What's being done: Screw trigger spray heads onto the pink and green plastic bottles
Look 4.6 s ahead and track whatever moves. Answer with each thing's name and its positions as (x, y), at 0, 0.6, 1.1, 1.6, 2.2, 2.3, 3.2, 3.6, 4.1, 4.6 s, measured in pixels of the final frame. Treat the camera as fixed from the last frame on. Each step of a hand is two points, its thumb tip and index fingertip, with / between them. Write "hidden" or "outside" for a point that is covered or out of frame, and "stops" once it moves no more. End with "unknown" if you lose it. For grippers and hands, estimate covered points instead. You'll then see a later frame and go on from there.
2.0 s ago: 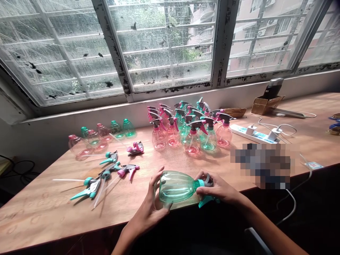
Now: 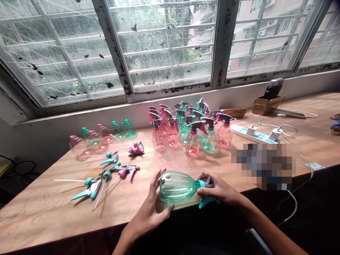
left hand: (172, 203)/(161, 171) (172, 203)/(163, 172) (171, 202)/(163, 172) (172, 204)/(163, 174) (169, 200)/(163, 173) (170, 201)/(163, 173) (170, 201)/(165, 178) (169, 203)/(163, 172) (171, 204)/(164, 175) (170, 206)/(168, 185)

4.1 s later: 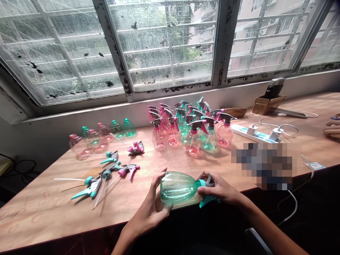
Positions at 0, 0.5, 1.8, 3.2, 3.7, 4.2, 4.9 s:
left hand: (171, 203)/(164, 174) (169, 205)/(168, 184) (169, 202)/(161, 171) (171, 200)/(160, 169) stops

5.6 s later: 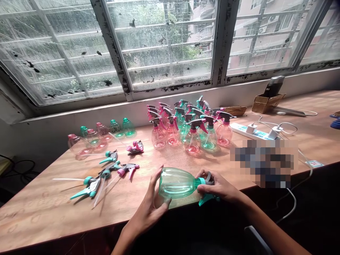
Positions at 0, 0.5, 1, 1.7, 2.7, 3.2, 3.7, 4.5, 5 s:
left hand: (168, 197)/(161, 170) (171, 200)/(160, 168) (173, 201)/(159, 167) (173, 202)/(161, 169) (172, 201)/(161, 168) (170, 200)/(163, 171) stops

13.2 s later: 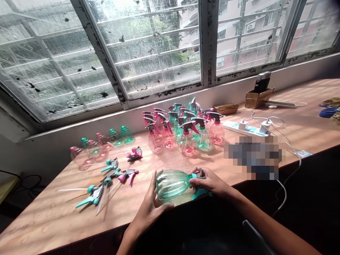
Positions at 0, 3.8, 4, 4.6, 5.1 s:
green plastic spray bottle with teal trigger head: (178, 184) (176, 174) (176, 174) (175, 179) (176, 176)
left hand: (170, 200)/(154, 169) (164, 177)/(163, 167) (169, 180)/(162, 167) (174, 191)/(155, 166) (173, 188)/(158, 166)
right hand: (189, 181)/(191, 177) (189, 172)/(191, 170) (188, 173)/(191, 170) stops

